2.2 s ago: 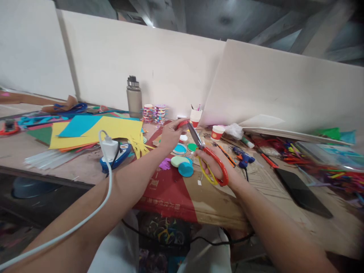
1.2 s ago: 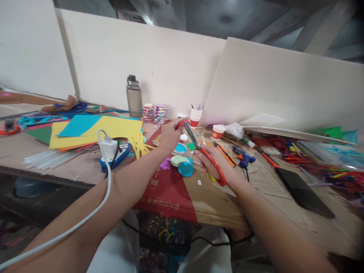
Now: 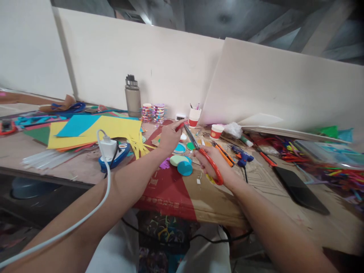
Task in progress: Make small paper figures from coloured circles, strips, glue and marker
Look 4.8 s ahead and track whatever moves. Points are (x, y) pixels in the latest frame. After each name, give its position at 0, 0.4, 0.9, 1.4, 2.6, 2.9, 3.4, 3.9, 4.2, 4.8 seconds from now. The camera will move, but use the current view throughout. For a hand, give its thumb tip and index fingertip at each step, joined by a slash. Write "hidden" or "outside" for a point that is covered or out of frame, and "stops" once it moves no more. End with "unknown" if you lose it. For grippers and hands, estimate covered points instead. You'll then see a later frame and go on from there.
red and yellow scissors: (201, 150) (201, 149) (208, 146) stops
purple circle with red backing: (180, 125) (179, 124) (182, 129) (180, 129) (181, 130) (181, 131) (179, 131) stops
left hand: (182, 128)/(188, 120) (183, 128)/(185, 125) (185, 126)/(185, 125) (183, 124)/(183, 124) (187, 126)/(187, 127) (187, 126)/(187, 127) (185, 127)/(186, 128) stops
right hand: (193, 153)/(196, 160) (191, 153)/(198, 158) (209, 147)/(205, 143) (208, 148)/(202, 142) (209, 148)/(205, 142) (210, 148)/(205, 142) (208, 150)/(202, 142) (210, 149)/(204, 141) (210, 150)/(204, 142) (211, 150)/(205, 144)

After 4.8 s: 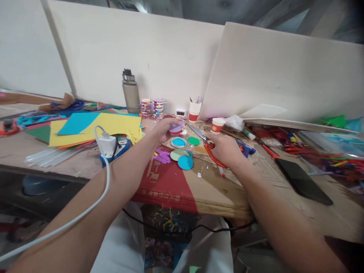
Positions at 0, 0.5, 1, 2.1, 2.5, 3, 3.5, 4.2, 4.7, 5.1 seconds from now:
red and yellow scissors: (207, 142) (209, 139) (208, 139) (207, 138) (208, 140) (208, 139) (208, 139) (211, 137) (211, 134) (214, 132)
purple circle with red backing: (177, 127) (182, 125) (180, 123) (181, 126) (181, 126) (180, 126) (181, 126) (182, 125) (196, 126) (200, 132)
left hand: (183, 123)/(183, 122) (188, 122)/(187, 121) (185, 119)/(185, 118) (188, 119)/(186, 121) (188, 120)/(185, 120) (187, 121)/(186, 119) (188, 121)/(186, 119) (187, 121)/(183, 120) (196, 126)/(194, 121) (198, 138)/(198, 129)
right hand: (211, 143)/(205, 138) (212, 142)/(204, 136) (210, 142)/(206, 134) (212, 142)/(207, 135) (211, 142)/(207, 137) (211, 142)/(206, 133) (211, 142)/(206, 134) (209, 139)/(206, 136) (198, 135)/(204, 135) (202, 136)/(204, 131)

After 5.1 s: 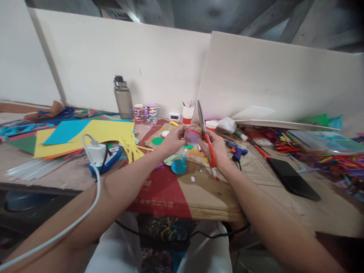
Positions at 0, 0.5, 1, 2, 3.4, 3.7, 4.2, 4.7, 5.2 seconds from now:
red and yellow scissors: (206, 136) (210, 134) (200, 149) (199, 151) (198, 151) (198, 151) (199, 151) (198, 151) (196, 150)
purple circle with red backing: (192, 136) (185, 133) (170, 119) (175, 122) stops
left hand: (191, 143)/(191, 134) (189, 133)/(189, 132) (173, 122)/(172, 115) (180, 124)/(181, 116) stops
right hand: (195, 140)/(197, 135) (200, 139)/(201, 133) (190, 149)/(198, 157) (190, 149)/(194, 158) (190, 153)/(194, 158) (192, 153)/(195, 158) (192, 152)/(195, 158) (189, 152)/(195, 158) (189, 153)/(194, 159)

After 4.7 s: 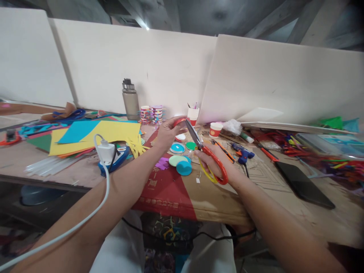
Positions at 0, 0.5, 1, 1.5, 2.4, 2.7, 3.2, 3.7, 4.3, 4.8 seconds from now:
red and yellow scissors: (204, 152) (201, 151) (201, 152) (202, 152) (206, 146) stops
purple circle with red backing: (180, 122) (180, 123) (180, 124) (180, 124) (180, 128) (181, 130) (178, 127) (177, 129) stops
left hand: (186, 124)/(186, 117) (185, 126)/(187, 118) (185, 127)/(187, 118) (184, 128)/(187, 118) (181, 126)/(183, 123) (184, 128)/(185, 124) (183, 125)/(182, 122) (182, 127)/(181, 125) (182, 129)/(180, 127) (185, 128)/(184, 126)
right hand: (194, 153)/(201, 159) (194, 154)/(199, 160) (194, 153)/(196, 159) (194, 153)/(197, 160) (200, 150)/(200, 150) (207, 148)/(202, 143) (208, 147)/(204, 139) stops

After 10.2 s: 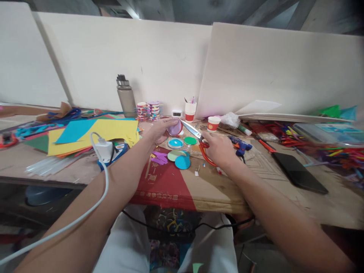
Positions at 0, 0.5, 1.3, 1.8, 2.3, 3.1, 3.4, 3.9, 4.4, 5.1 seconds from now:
red and yellow scissors: (202, 140) (205, 142) (198, 146) stops
purple circle with red backing: (175, 127) (178, 132) (179, 133) (184, 134) (182, 128) (177, 129) (175, 129) stops
blue paper circle: (183, 162) (183, 162) (183, 162) (183, 162) (183, 162) (182, 166) (186, 144) (183, 160) stops
left hand: (181, 122)/(179, 123) (182, 127)/(181, 124) (181, 129)/(181, 126) (185, 130)/(184, 127) (184, 127)/(183, 127) (177, 127)/(175, 129) (176, 127)/(173, 128) (173, 125)/(171, 126) (175, 126)/(173, 126) (172, 127)/(172, 126)
right hand: (209, 144)/(201, 136) (206, 143)/(207, 141) (198, 151)/(202, 151) (189, 134)/(187, 135) (194, 132)/(193, 135) (182, 173)/(180, 158) (185, 150)/(183, 144) (184, 157)/(182, 148) (189, 143)/(188, 139) (189, 141)/(186, 138)

